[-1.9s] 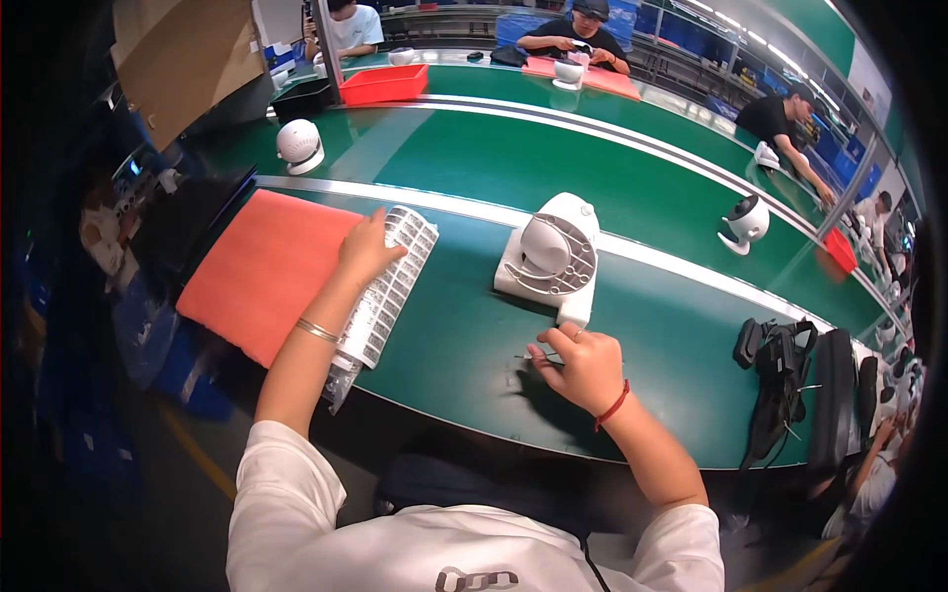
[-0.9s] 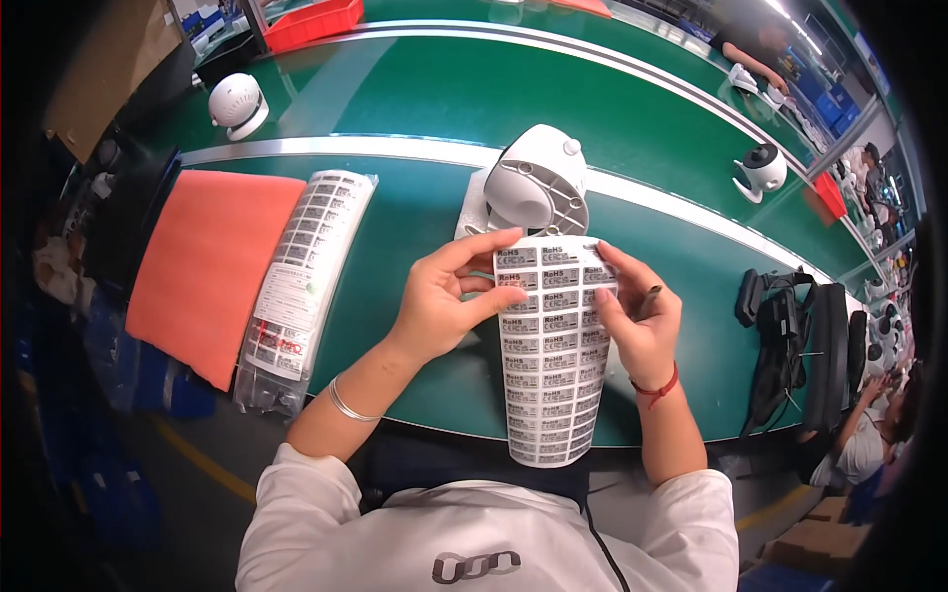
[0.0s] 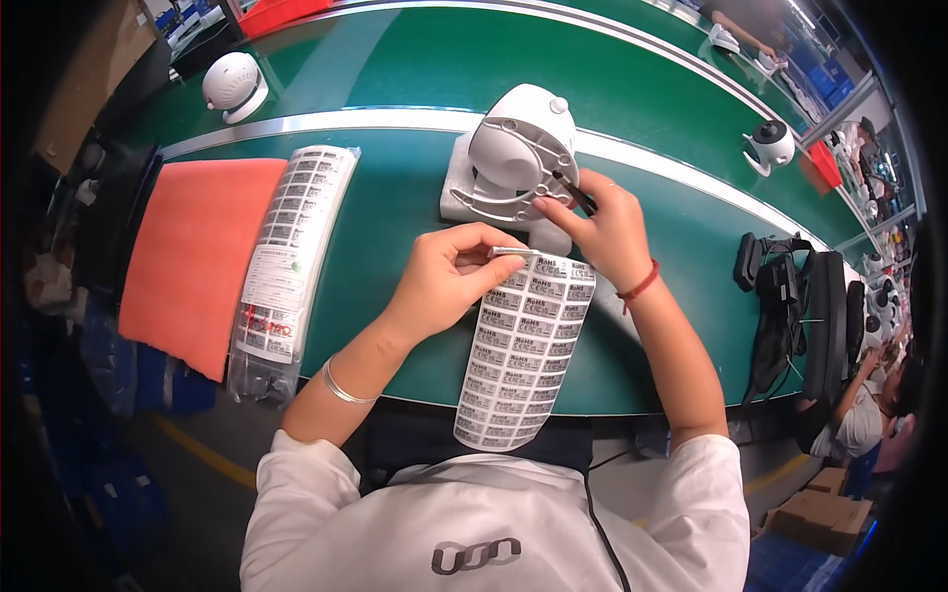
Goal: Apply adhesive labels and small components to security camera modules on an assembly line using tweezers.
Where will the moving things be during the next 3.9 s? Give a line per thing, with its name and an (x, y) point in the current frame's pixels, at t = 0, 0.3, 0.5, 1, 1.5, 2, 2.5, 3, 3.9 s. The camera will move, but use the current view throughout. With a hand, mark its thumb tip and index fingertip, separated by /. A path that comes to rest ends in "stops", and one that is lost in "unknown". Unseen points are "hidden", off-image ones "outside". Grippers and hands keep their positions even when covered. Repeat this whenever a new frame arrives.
sheet of printed labels: (521, 349) (508, 349) (508, 354) (510, 356) (507, 355) (503, 355) (493, 360) stops
black tweezers: (575, 192) (604, 189) (672, 210) (653, 276) (627, 324) (625, 323) (605, 302) (580, 293) (584, 267)
white security camera: (521, 151) (548, 155) (559, 164) stops
white foam holder: (504, 195) (530, 196) (540, 200) stops
left hand: (516, 264)/(521, 249) (507, 254)/(508, 248) (513, 267)/(516, 259) (521, 275)/(527, 249) (525, 295)/(522, 233) (526, 293)/(526, 234) (520, 293)/(506, 209) stops
right hand: (545, 206)/(564, 188) (575, 204)/(588, 197) (644, 206)/(638, 224) (648, 289)/(652, 252) (582, 324)/(603, 296) (587, 315)/(604, 296) (599, 299)/(591, 281) (580, 284)/(570, 270) (584, 265)/(579, 248)

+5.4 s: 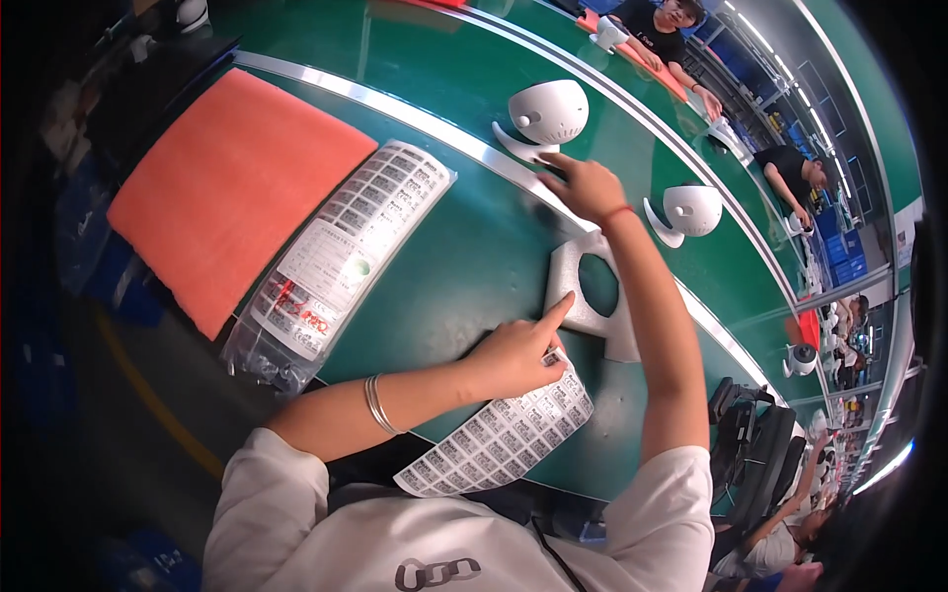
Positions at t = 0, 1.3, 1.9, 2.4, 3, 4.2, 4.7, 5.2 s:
sheet of printed labels: (501, 429) (502, 419) (507, 417) (571, 425) (568, 424) (551, 412) (552, 418) (548, 427)
black tweezers: (554, 169) (685, 300) (680, 352) (646, 392) (676, 371) (671, 374) (678, 411) (661, 411)
white security camera: (544, 118) (640, 285) stops
left hand: (564, 370)/(569, 298) (556, 350)/(563, 279) (559, 340)/(567, 298) (610, 378)/(618, 356) (597, 361)/(604, 348) (598, 351)/(601, 334) (598, 357)/(595, 347) (592, 366)/(602, 354)
right hand: (551, 179)/(555, 164) (656, 299)/(666, 298) (651, 338)/(671, 330) (622, 387)/(636, 374) (652, 364)/(658, 366) (660, 368)/(671, 349) (655, 399)/(670, 387) (635, 400)/(645, 389)

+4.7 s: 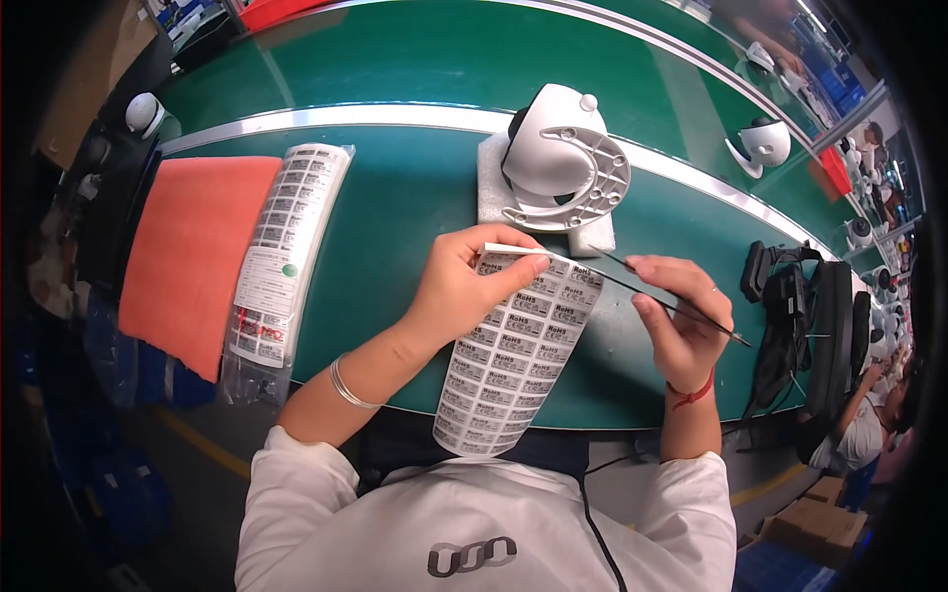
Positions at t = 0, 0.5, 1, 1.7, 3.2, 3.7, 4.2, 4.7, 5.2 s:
sheet of printed labels: (512, 352) (513, 364) (501, 366) (457, 356) (455, 353) (452, 359) (451, 355) (461, 354) (478, 354)
black tweezers: (667, 300) (645, 306) (653, 298) (615, 301) (586, 276) (572, 285) (570, 276) (736, 229) (613, 143)
left hand: (542, 264)/(538, 255) (542, 278)/(551, 259) (541, 281)/(551, 240) (504, 271)/(516, 201) (500, 271)/(512, 205) (504, 270)/(517, 203) (503, 267)/(516, 202) (514, 271)/(513, 198) (519, 267)/(523, 196)
right hand: (632, 293)/(642, 272) (609, 302)/(611, 285) (617, 293)/(615, 280) (608, 289)/(595, 271) (572, 260)/(566, 243) (560, 262)/(553, 248) (554, 255)/(549, 242) (722, 201)/(701, 202) (600, 173)/(620, 153)

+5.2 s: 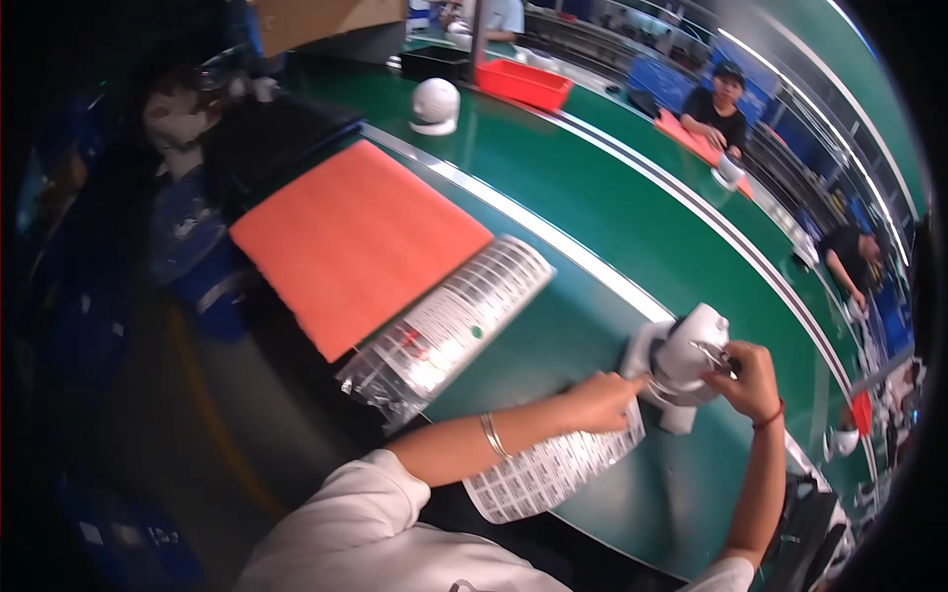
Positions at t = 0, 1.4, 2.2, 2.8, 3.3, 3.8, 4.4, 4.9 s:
sheet of printed labels: (555, 465) (588, 484) (599, 462) (589, 465) (587, 472) (589, 468) (591, 464) (589, 459)
black tweezers: (723, 360) (522, 229) (670, 400) (659, 449) (649, 450) (654, 448) (661, 449) (664, 439)
white security camera: (692, 355) (766, 334) stops
left hand: (621, 417)/(646, 369) (648, 417)/(663, 387) (651, 395)/(660, 376) (644, 411)/(652, 395) (639, 413)/(641, 405) (642, 413)/(644, 400) (642, 408)/(639, 388) (642, 408)/(641, 399)
right hand: (707, 376)/(723, 368) (525, 236)/(537, 235) (672, 381)/(680, 366) (654, 422)/(666, 413) (648, 422)/(655, 418) (649, 418)/(657, 414) (654, 419)/(661, 416) (657, 415)/(664, 407)

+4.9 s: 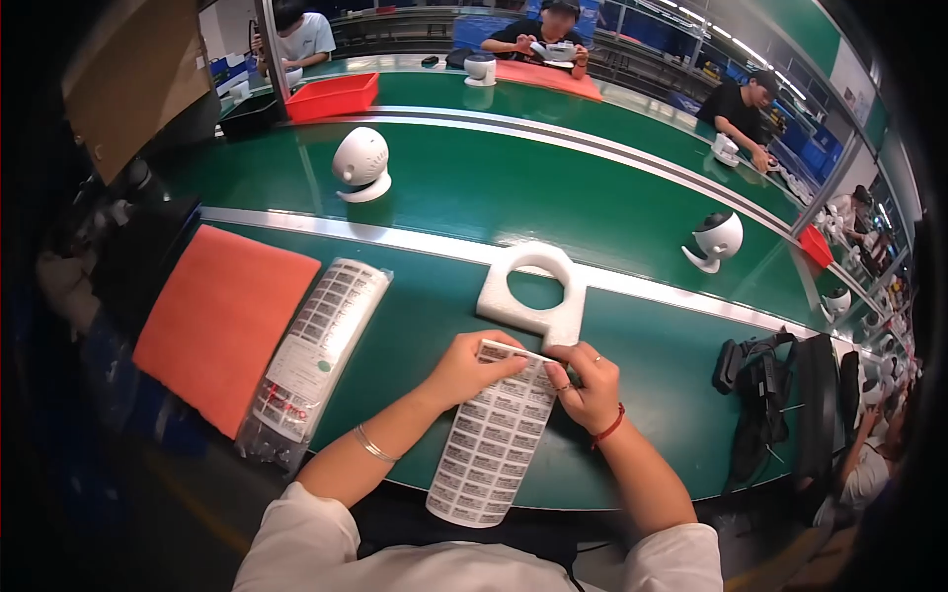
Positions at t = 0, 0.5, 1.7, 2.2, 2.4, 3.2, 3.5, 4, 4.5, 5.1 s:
sheet of printed labels: (493, 435) (491, 430) (487, 472) (484, 479) (488, 472) (499, 434) (499, 438) (497, 439) (496, 441) (484, 406)
black tweezers: (567, 385) (569, 353) (458, 232) (497, 203) (517, 189) (597, 387) (595, 399) (586, 410) (602, 400) (651, 354)
white security camera: (361, 163) (361, 163) (361, 163) (429, 162) (484, 172) (556, 283) stops
white foam holder: (533, 292) (537, 291) (539, 315) stops
left hand: (525, 364)/(524, 354) (521, 350)/(517, 349) (558, 419)/(545, 406) (560, 420)/(544, 410) (556, 414)/(543, 404) (526, 359)/(521, 358) (521, 371)/(520, 364) (523, 380)/(518, 372) (525, 372)/(519, 369) (493, 326)/(488, 314)
right hand: (546, 364)/(550, 353) (561, 351)/(571, 317) (469, 230)/(457, 212) (463, 204)/(463, 199) (516, 205)/(522, 198) (561, 371)/(577, 349) (561, 383)/(566, 373) (554, 386)/(563, 384) (574, 369)/(574, 374) (622, 364)/(631, 346)

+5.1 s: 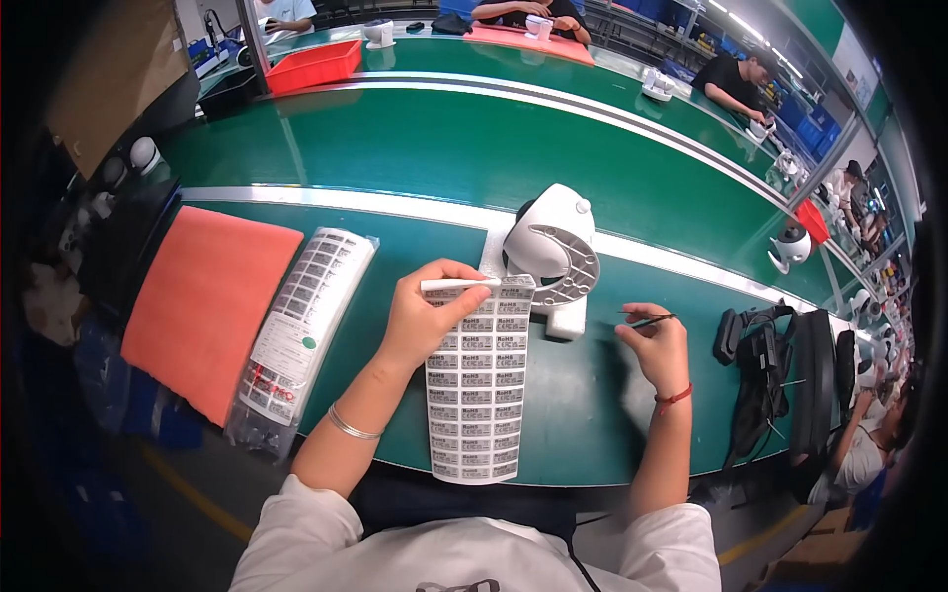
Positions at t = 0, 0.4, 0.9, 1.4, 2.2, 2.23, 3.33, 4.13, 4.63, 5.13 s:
sheet of printed labels: (477, 379) (477, 379) (481, 396) (470, 405) (452, 416) (452, 417) (450, 418) (451, 419) (455, 419) (465, 422)
black tweezers: (649, 321) (613, 356) (608, 350) (616, 345) (553, 358) (553, 359) (565, 341) (541, 345) (607, 264) (584, 193)
white security camera: (551, 244) (551, 244) (551, 244) (551, 244) (551, 244) (551, 244) (551, 244) (551, 244) (548, 244) (617, 172)
left hand: (484, 292)/(478, 279) (489, 297)/(475, 263) (504, 319)/(497, 280) (504, 331)/(508, 276) (502, 348)/(508, 272) (503, 348)/(508, 272) (504, 350)/(506, 272) (506, 345)/(508, 268) (510, 346)/(500, 268) (517, 350)/(508, 272)
right hand: (619, 331)/(628, 312) (576, 341)/(588, 315) (568, 337)/(573, 321) (581, 328)/(580, 317) (548, 341)/(538, 321) (547, 341)/(537, 320) (541, 321)/(542, 309) (539, 328)/(532, 312) (591, 265)/(599, 241) (600, 204)/(609, 204)

